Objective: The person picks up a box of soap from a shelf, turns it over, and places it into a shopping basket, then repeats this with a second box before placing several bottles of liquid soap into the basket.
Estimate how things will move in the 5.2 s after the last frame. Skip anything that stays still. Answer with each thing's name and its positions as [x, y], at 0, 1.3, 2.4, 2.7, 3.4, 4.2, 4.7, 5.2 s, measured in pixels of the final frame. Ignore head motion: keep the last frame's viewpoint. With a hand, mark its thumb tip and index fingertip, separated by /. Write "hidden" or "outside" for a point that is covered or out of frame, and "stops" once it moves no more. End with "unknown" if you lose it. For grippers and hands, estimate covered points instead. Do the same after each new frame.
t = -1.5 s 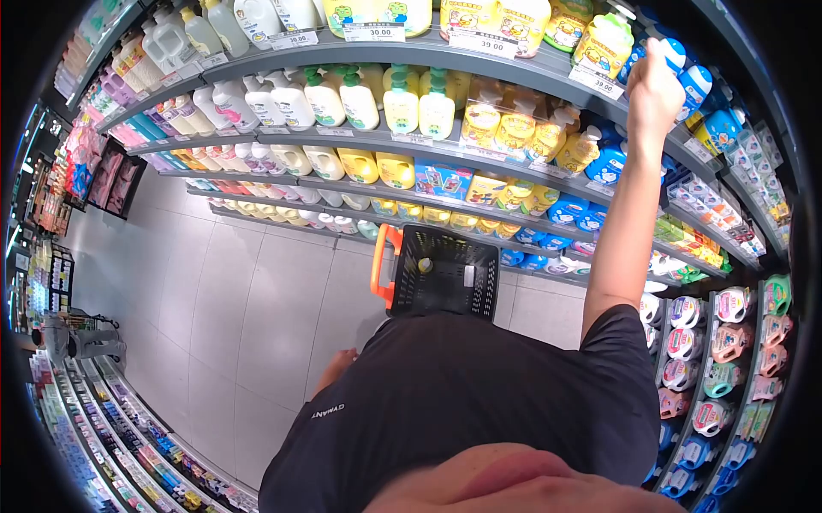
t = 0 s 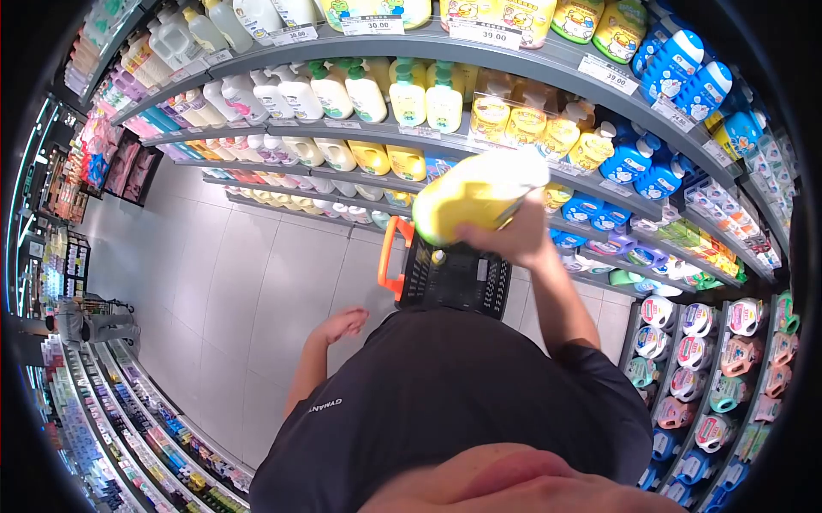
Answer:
yellow pump bottle with green label: [473, 195] [425, 286] [429, 290] [425, 289] [435, 285] [440, 275] [422, 278] [413, 285]
left hand: [362, 318]/[369, 316] [405, 267]/[432, 270] [406, 266]/[434, 288] [401, 262]/[434, 274] [413, 268]/[437, 278] [403, 270]/[423, 279] [398, 253]/[430, 262] [390, 248]/[423, 259]
right hand: [457, 228]/[474, 177] [440, 295]/[443, 267] [454, 300]/[440, 271] [449, 303]/[436, 275] [447, 298]/[444, 277] [449, 290]/[448, 266] [433, 299]/[429, 272] [426, 306]/[419, 277]

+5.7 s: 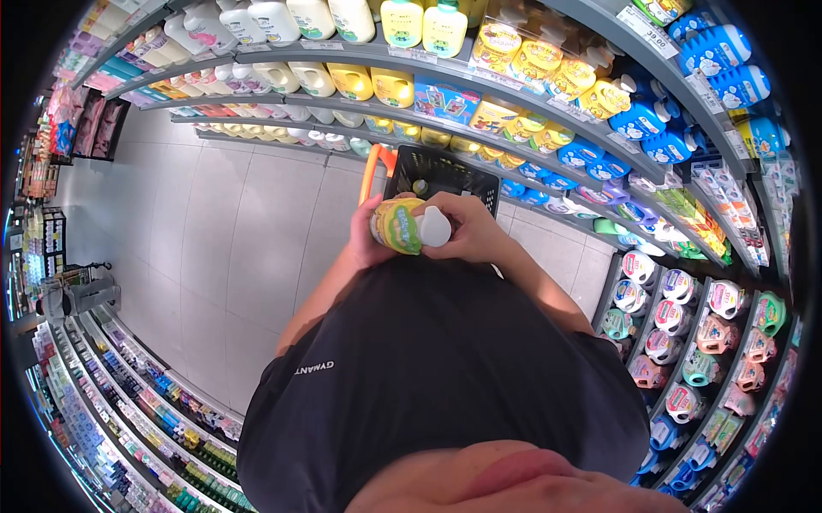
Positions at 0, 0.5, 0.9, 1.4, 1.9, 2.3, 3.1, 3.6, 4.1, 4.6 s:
yellow pump bottle with green label: [405, 226] [404, 229] [405, 230] [417, 222] [426, 219] [430, 224] [427, 217] stops
left hand: [377, 192]/[416, 196] [387, 194]/[419, 204] [386, 195]/[406, 210] [390, 198]/[407, 214] [395, 211]/[402, 220] [401, 214]/[408, 219] [405, 204]/[426, 210] [402, 201]/[424, 209] [401, 205]/[423, 212] [400, 207]/[421, 216]
right hand: [424, 251]/[416, 216] [420, 254]/[416, 221] [417, 252]/[416, 225] [428, 245]/[427, 217] [436, 240]/[438, 212] [439, 246]/[439, 219] [438, 236]/[437, 210] [435, 233]/[437, 204] [433, 236]/[434, 207] [431, 242]/[429, 210]

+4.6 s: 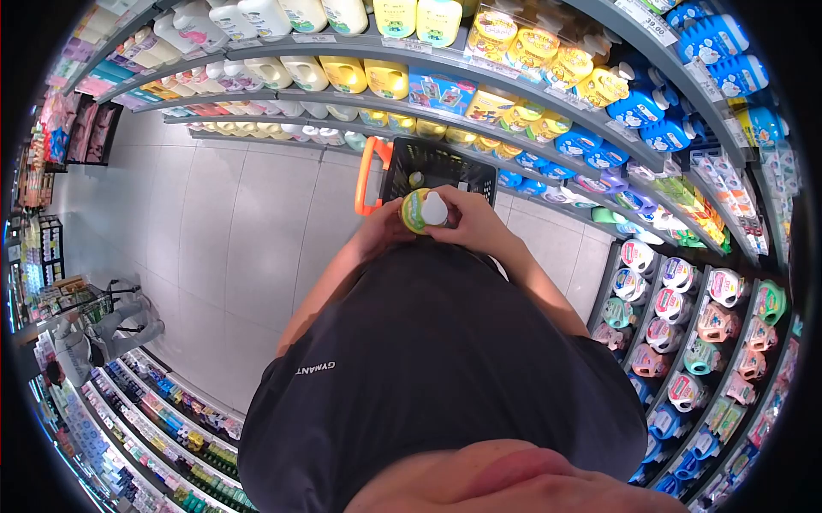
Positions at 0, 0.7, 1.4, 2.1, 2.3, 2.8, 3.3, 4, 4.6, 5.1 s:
yellow pump bottle with green label: [420, 210] [420, 218] [423, 220] [425, 233] [429, 220] [434, 192] [431, 184] stops
left hand: [397, 200]/[420, 208] [397, 205]/[418, 215] [398, 208]/[419, 216] [406, 226]/[415, 233] [407, 218]/[416, 223] [418, 219]/[428, 223] [418, 217]/[430, 224] [417, 222]/[427, 224] [429, 202]/[441, 204] [392, 187]/[408, 181]
right hand: [431, 233]/[427, 201] [430, 237]/[427, 207] [433, 239]/[430, 210] [433, 238]/[442, 221] [436, 225]/[445, 214] [435, 196]/[443, 189] [434, 187]/[439, 180] [433, 203]/[438, 201] [467, 223]/[468, 224] [492, 247]/[492, 246]

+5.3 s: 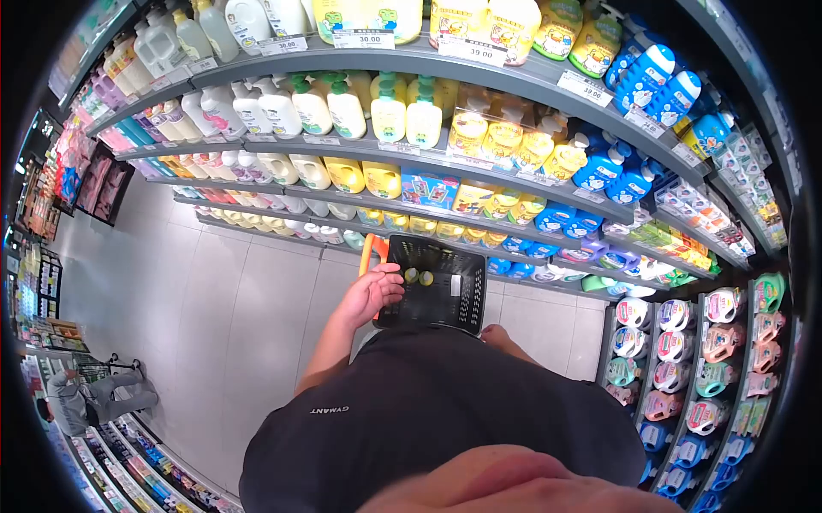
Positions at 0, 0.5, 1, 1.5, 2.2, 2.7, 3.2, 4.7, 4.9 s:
yellow pump bottle with pink label: [512, 29] [512, 29] [508, 18] [511, 22] [509, 20] [531, 4] [414, 206] [389, 264] [390, 261]
left hand: [380, 273]/[395, 267] [374, 265]/[390, 259] [367, 278]/[387, 270] [377, 278]/[394, 272] [368, 289]/[384, 281] [355, 294]/[372, 281] [377, 262]/[369, 228] [411, 292]/[382, 241] [410, 288]/[380, 238]
right hand: [481, 334]/[481, 333] [532, 51]/[556, 34] [488, 13]/outside outside outside outside [415, 198]/[425, 150] [411, 301]/[398, 262] [408, 304]/[393, 264]

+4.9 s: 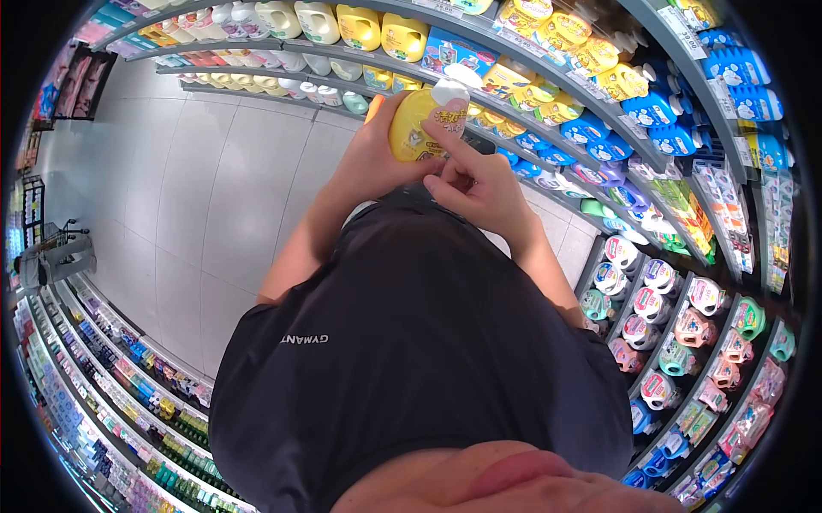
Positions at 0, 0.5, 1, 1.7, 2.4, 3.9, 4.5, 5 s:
yellow pump bottle with pink label: [425, 123] [423, 113] [422, 104] [421, 105] [423, 110] [442, 184] [426, 192] [412, 196]
left hand: [439, 163]/[408, 94] [440, 153]/[408, 89] [441, 143]/[412, 80] [438, 144]/[411, 83] [435, 151]/[411, 86] [434, 221]/[444, 155] [419, 213]/[429, 172] [408, 215]/[413, 181]
right hand: [437, 183]/[427, 128] [455, 158]/[461, 110] [445, 161]/[448, 102] [440, 158]/[457, 93] [429, 178]/[432, 104] [466, 178]/[472, 165] [445, 194]/[449, 184] [424, 195]/[434, 193]

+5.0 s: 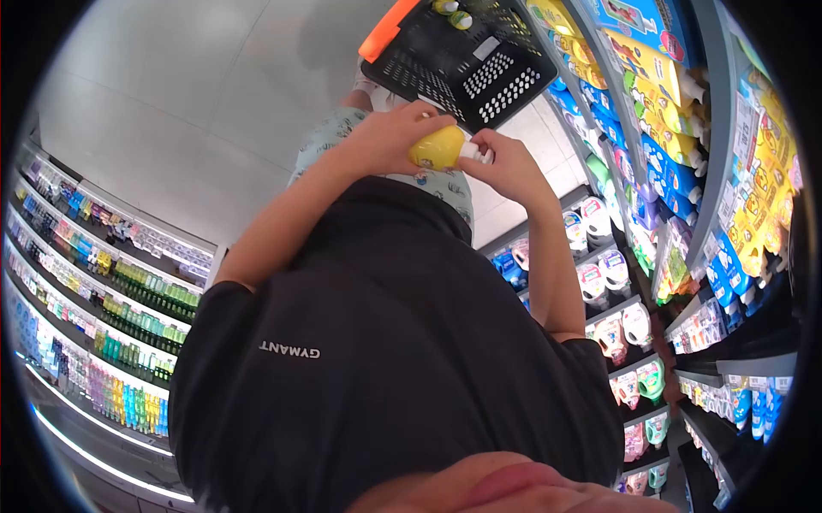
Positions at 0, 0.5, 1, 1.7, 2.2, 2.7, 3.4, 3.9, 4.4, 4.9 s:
yellow pump bottle with pink label: [441, 147] [437, 146] [442, 74] [435, 20] stops
left hand: [420, 167]/[452, 122] [420, 147]/[459, 127] [417, 78]/[430, 55] [422, 104]/[428, 95] [422, 102]/[428, 93] [422, 148]/[433, 137] [418, 199]/[441, 159] [409, 193]/[430, 139] [395, 186]/[409, 144] [406, 195]/[419, 152]
right hand: [460, 163]/[473, 152] [452, 166]/[468, 169] [447, 87]/[453, 100] [433, 19]/[435, 28] [441, 15]/[430, 25] [449, 63]/[446, 78] [535, 147]/[528, 157] unknown

